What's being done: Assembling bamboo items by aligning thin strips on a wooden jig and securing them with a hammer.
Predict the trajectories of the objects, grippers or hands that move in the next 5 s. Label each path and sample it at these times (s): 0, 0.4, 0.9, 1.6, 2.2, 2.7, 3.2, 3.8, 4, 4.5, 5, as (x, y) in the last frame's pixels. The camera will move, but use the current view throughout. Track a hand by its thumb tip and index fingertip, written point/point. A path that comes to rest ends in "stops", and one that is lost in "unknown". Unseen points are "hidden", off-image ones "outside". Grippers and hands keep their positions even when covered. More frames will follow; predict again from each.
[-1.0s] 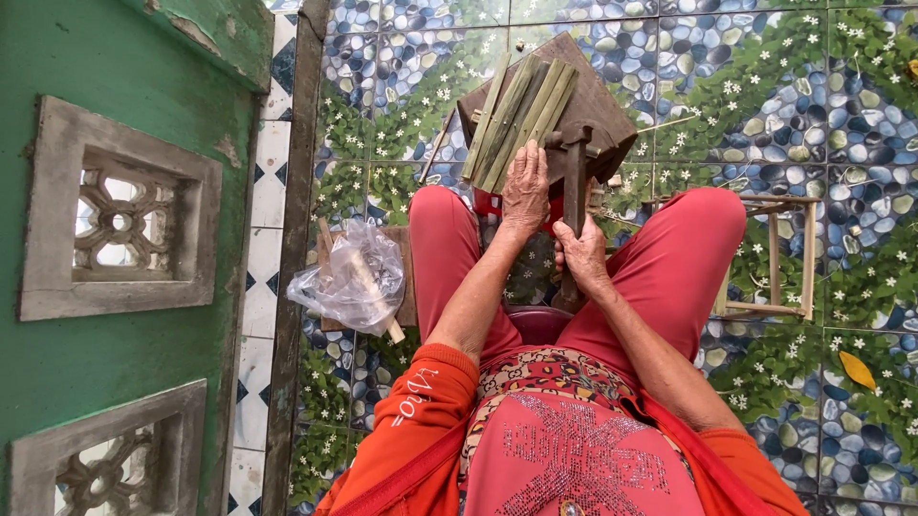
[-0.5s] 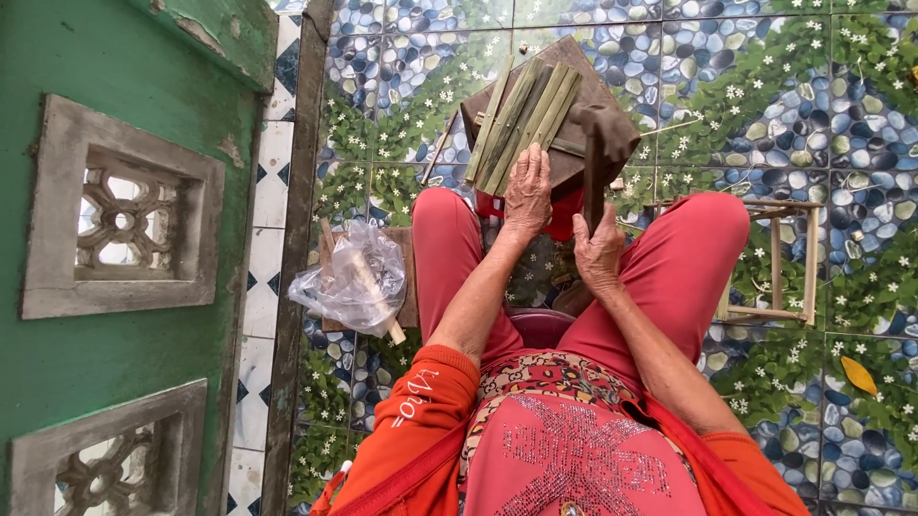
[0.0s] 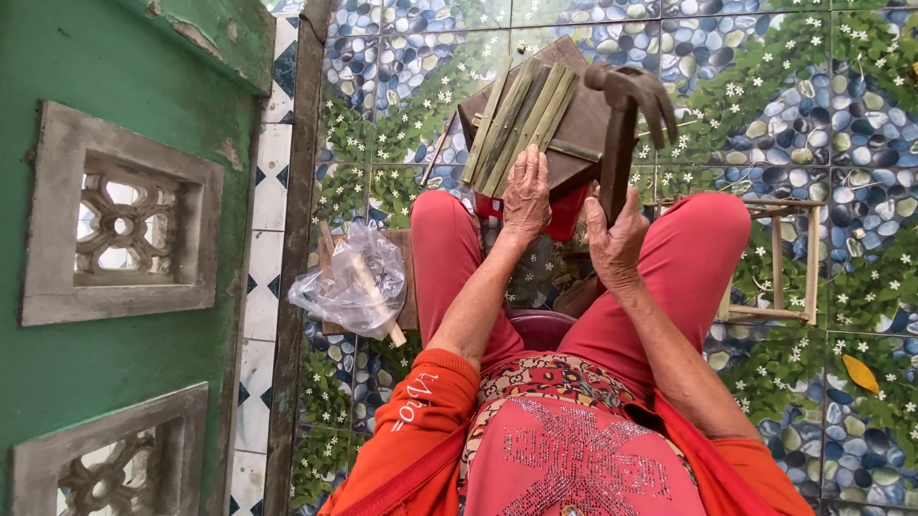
claw hammer with dark handle: (620, 135) (600, 151) (612, 175) (605, 188) (601, 189) (592, 188) (535, 127) (514, 113) (510, 132) (516, 138) (559, 128)
left hand: (538, 195)/(541, 155) (539, 192)/(541, 154) (539, 192)/(541, 155) (473, 168)/(459, 139) (470, 171)/(473, 154) (470, 168)/(471, 158) (473, 165)/(473, 162) (477, 166)/(475, 165) (474, 164)/(474, 164) (476, 164)/(475, 165) (488, 167)/(480, 165)
right hand: (592, 199)/(604, 199) (583, 210)/(602, 204) (586, 231)/(592, 231) (584, 239)/(588, 238) (581, 240)/(587, 240) (577, 239)/(581, 239) (537, 189)/(545, 180) (519, 167)/(531, 153) (525, 184)/(539, 172) (537, 192)/(548, 183) (558, 188)/(567, 188)

